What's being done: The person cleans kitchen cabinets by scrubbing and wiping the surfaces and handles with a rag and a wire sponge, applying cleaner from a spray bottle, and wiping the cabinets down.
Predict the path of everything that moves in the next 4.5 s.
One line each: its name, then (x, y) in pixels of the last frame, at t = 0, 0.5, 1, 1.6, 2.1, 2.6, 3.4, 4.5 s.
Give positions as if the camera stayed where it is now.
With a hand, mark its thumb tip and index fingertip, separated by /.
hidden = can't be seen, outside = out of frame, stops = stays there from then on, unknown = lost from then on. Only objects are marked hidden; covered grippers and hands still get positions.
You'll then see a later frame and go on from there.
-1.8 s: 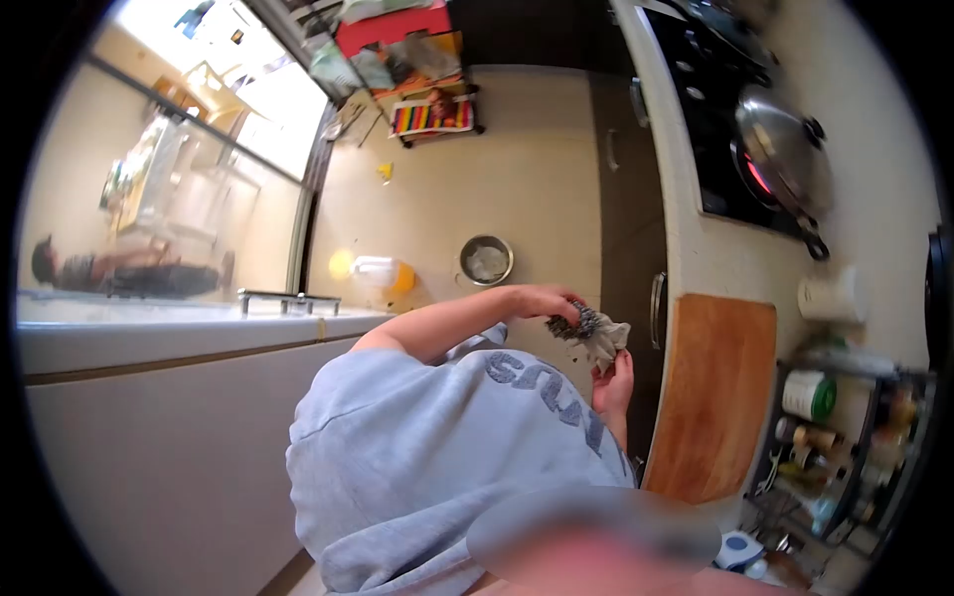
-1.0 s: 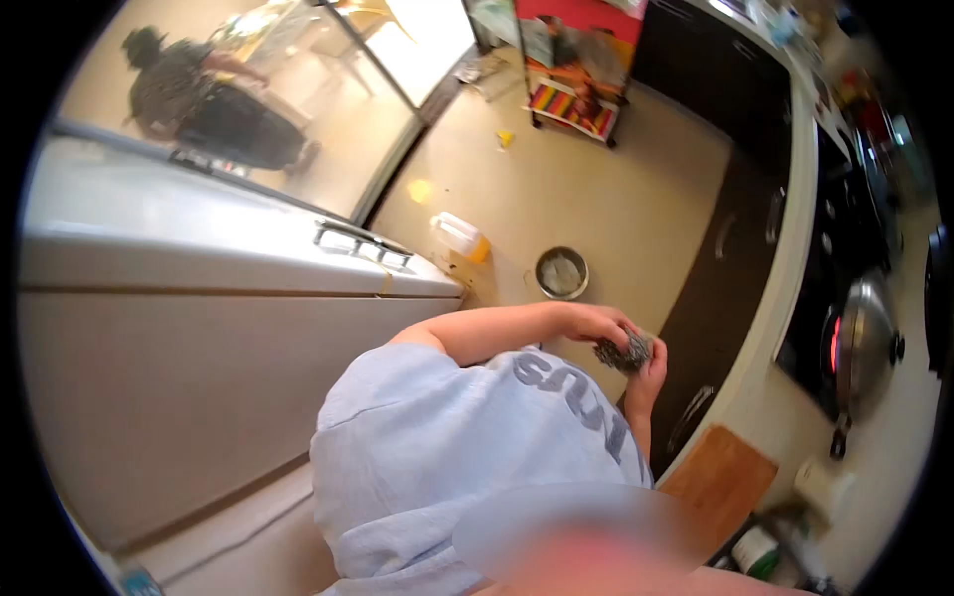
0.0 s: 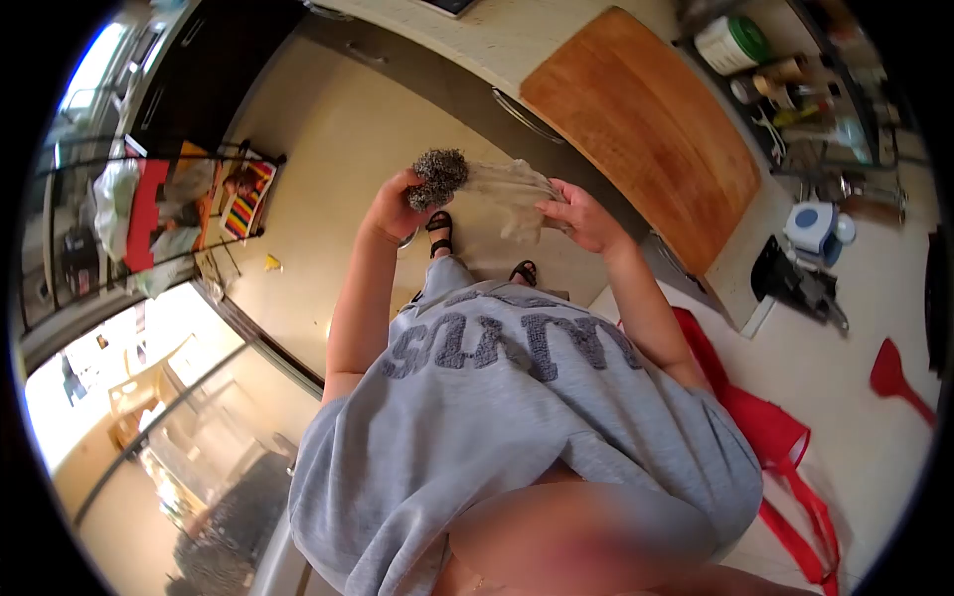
steel wire sponge: (437, 176) (493, 207) (397, 226) (438, 252) (450, 243) (449, 244) (457, 211) (519, 247)
grayish-white rag: (511, 194) (608, 210) (557, 140) (539, 149) (537, 140) (533, 129) (490, 207) (545, 233)
left hand: (417, 178)/(444, 166) (487, 204)/(501, 198) (394, 225)/(402, 214) (432, 251)/(440, 242) (447, 244)/(454, 235) (445, 245)/(451, 235) (441, 213)/(462, 199) (505, 242)/(530, 237)
right hand: (538, 202)/(528, 196) (602, 215)/(598, 209) (544, 145)/(549, 147) (523, 160)/(534, 150) (523, 141)/(534, 131) (518, 129)/(527, 124) (501, 197)/(490, 185) (551, 245)/(545, 222)

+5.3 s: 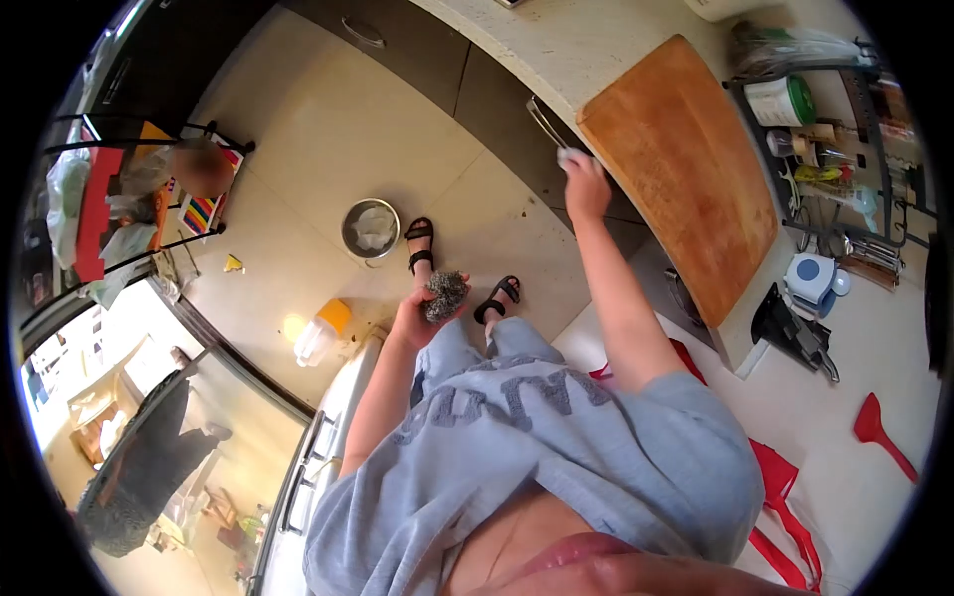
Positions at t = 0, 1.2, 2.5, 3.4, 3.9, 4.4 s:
steel wire sponge: (444, 294) (416, 263) (393, 257) (503, 203) (490, 225) (492, 236)
grayish-white rag: (571, 158) (543, 130) (527, 115) (563, 144) (560, 155) (613, 208)
left hand: (429, 293)/(456, 275) (400, 264)/(424, 247) (381, 257)/(402, 240) (499, 201)/(511, 196) (486, 223)/(500, 214) (488, 236)/(501, 227)
right hand: (565, 160)/(561, 153) (559, 131)/(560, 131) (538, 129)/(533, 114) (569, 153)/(568, 144) (565, 166)/(564, 161) (612, 221)/(615, 213)

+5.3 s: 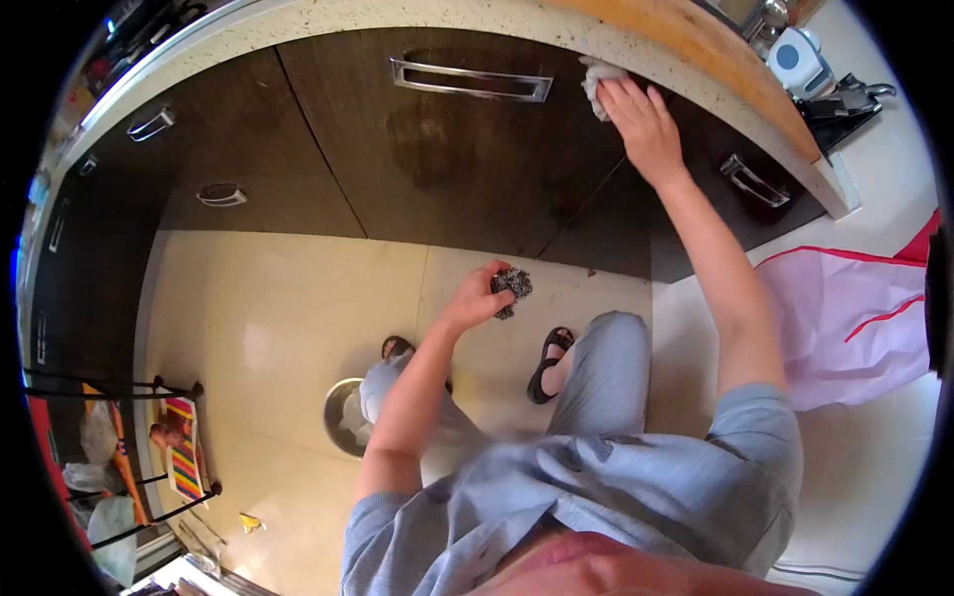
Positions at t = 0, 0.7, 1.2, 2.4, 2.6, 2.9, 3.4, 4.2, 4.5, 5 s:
steel wire sponge: (511, 288) (493, 283) (513, 286) (493, 281) (486, 288) (514, 317) (470, 275) (471, 287) (464, 282) (473, 288)
grayish-white rag: (601, 83) (715, 160) (717, 142) (612, 167) (596, 208) (551, 282) (454, 89) (573, 90) (571, 92) (568, 102)
left hand: (508, 295)/(510, 272) (494, 286)/(495, 268) (514, 291)/(516, 272) (490, 283)/(494, 264) (472, 288)/(485, 270) (495, 317)/(519, 299) (459, 273)/(467, 257) (459, 285)/(470, 269) (453, 280)/(462, 262) (461, 287)/(472, 269)
right hand: (616, 111)/(596, 85) (713, 173)/(720, 163) (716, 136)/(725, 144) (639, 182)/(631, 158) (627, 216)/(615, 188) (563, 283)/(550, 260) (479, 101)/(462, 79) (596, 113)/(589, 91) (599, 100)/(570, 72) (586, 111)/(569, 88)

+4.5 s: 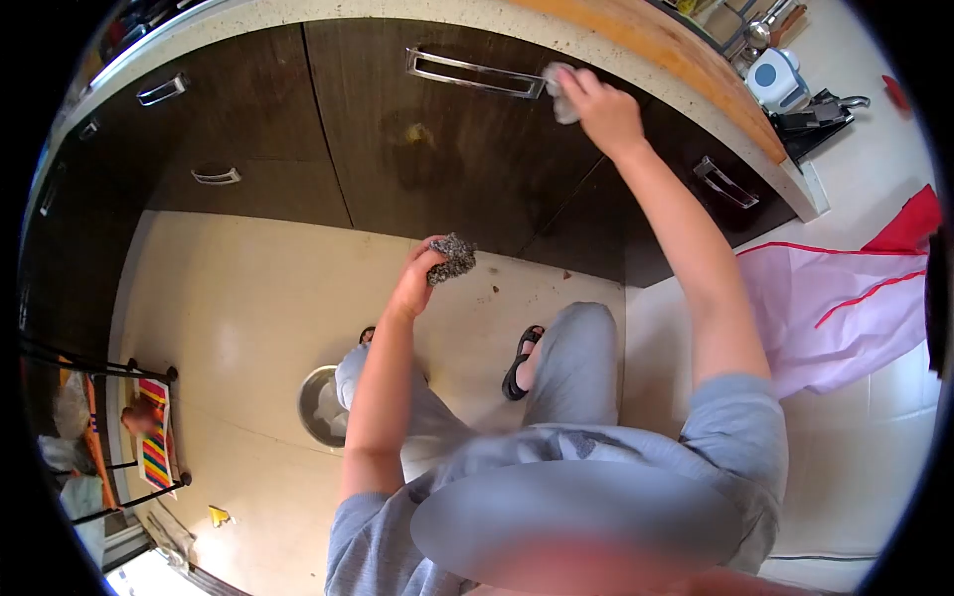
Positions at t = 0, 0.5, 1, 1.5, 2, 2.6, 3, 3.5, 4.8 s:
steel wire sponge: (452, 256) (460, 264) (467, 260) (467, 263) (508, 299) (484, 271) (487, 269) (487, 269) (499, 271)
grayish-white rag: (560, 91) (557, 100) (592, 122) (567, 234) (533, 286) (549, 130) (558, 84) (547, 112) (640, 153)
left hand: (442, 253)/(451, 239) (449, 261)/(459, 247) (459, 255)/(467, 242) (447, 258)/(473, 246) (496, 296)/(516, 278) (477, 267)/(493, 258) (479, 266)/(496, 255) (477, 269)/(492, 257) (490, 266)/(506, 259)
right hand: (585, 99)/(562, 73) (572, 109)/(559, 88) (607, 129)/(599, 108) (584, 225)/(566, 206) (538, 277)/(526, 273) (559, 129)/(560, 126) (555, 95)/(555, 91) (550, 124)/(552, 121) (638, 159)/(643, 161)

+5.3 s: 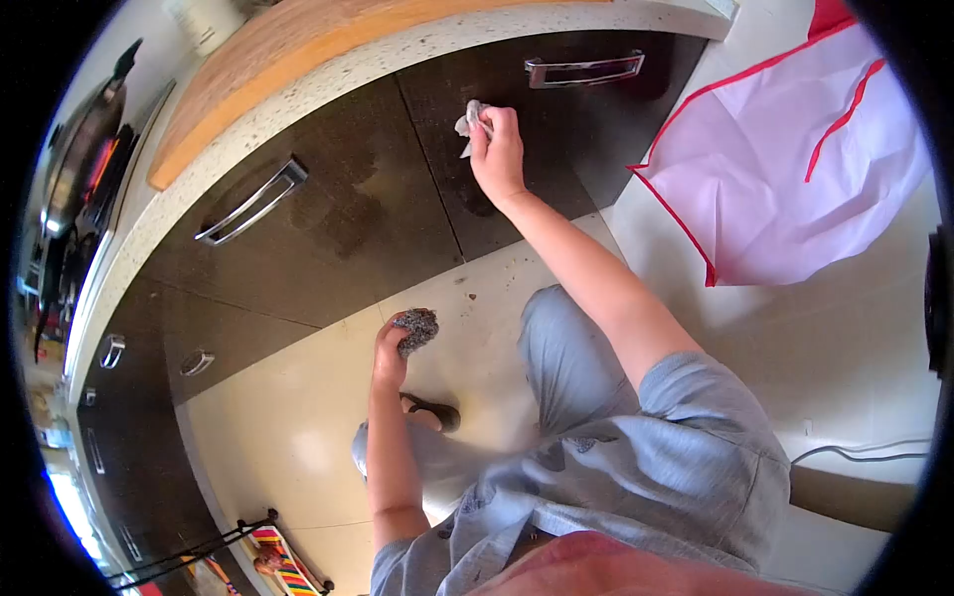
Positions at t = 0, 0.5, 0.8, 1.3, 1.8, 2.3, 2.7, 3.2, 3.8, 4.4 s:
steel wire sponge: (416, 328) (439, 317) (447, 321) (455, 322) (460, 323) (468, 324) (471, 324) (476, 323) (462, 335) (435, 341)
grayish-white rag: (473, 127) (581, 95) (612, 68) (558, 81) (603, 105) (612, 76) (692, 61) (679, 43) (585, 115) (510, 111)
left hand: (404, 332)/(421, 313) (425, 324)/(441, 308) (436, 326)/(449, 313) (444, 327)/(455, 315) (450, 326)/(460, 315) (457, 327)/(467, 318) (462, 326)/(469, 319) (469, 325)/(476, 316) (456, 339)/(463, 325) (429, 348)/(435, 328)
right hand: (486, 120)/(492, 114) (567, 115)/(586, 94) (577, 82)/(609, 63) (538, 105)/(564, 75) (581, 121)/(606, 103) (586, 96)/(605, 74) (680, 59)/(691, 65) (661, 49)/(687, 41) (568, 123)/(577, 110) (483, 144)/(510, 104)

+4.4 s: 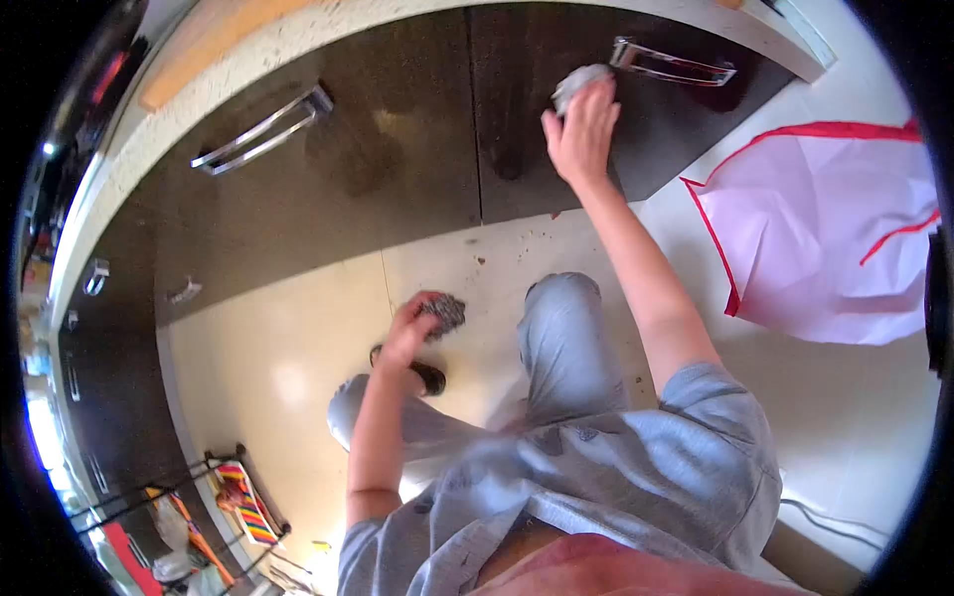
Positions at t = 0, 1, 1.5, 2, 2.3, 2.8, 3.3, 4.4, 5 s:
steel wire sponge: (443, 314) (374, 314) (367, 410) (368, 484) (368, 484) hidden hidden hidden hidden
grayish-white rag: (581, 85) (518, 62) (451, 169) (447, 333) (454, 310) (541, 277) (559, 46) (508, 90) (491, 94)
left hand: (435, 321)/(445, 299) (370, 309)/(376, 297) (343, 449)/(334, 454) (448, 345)/(436, 319) (405, 321)/(417, 310) (569, 359)/(556, 328) (496, 377)/(492, 359) (489, 365)/(487, 356) (505, 354)/(504, 345)
right hand: (542, 112)/(584, 78) (493, 102)/(521, 57) (473, 163)/(457, 168) (473, 330)/(459, 329) (524, 306)/(520, 296) (532, 278)/(529, 251) (492, 35)/(542, 21) (497, 107)/(468, 83) (480, 110)/(461, 82)

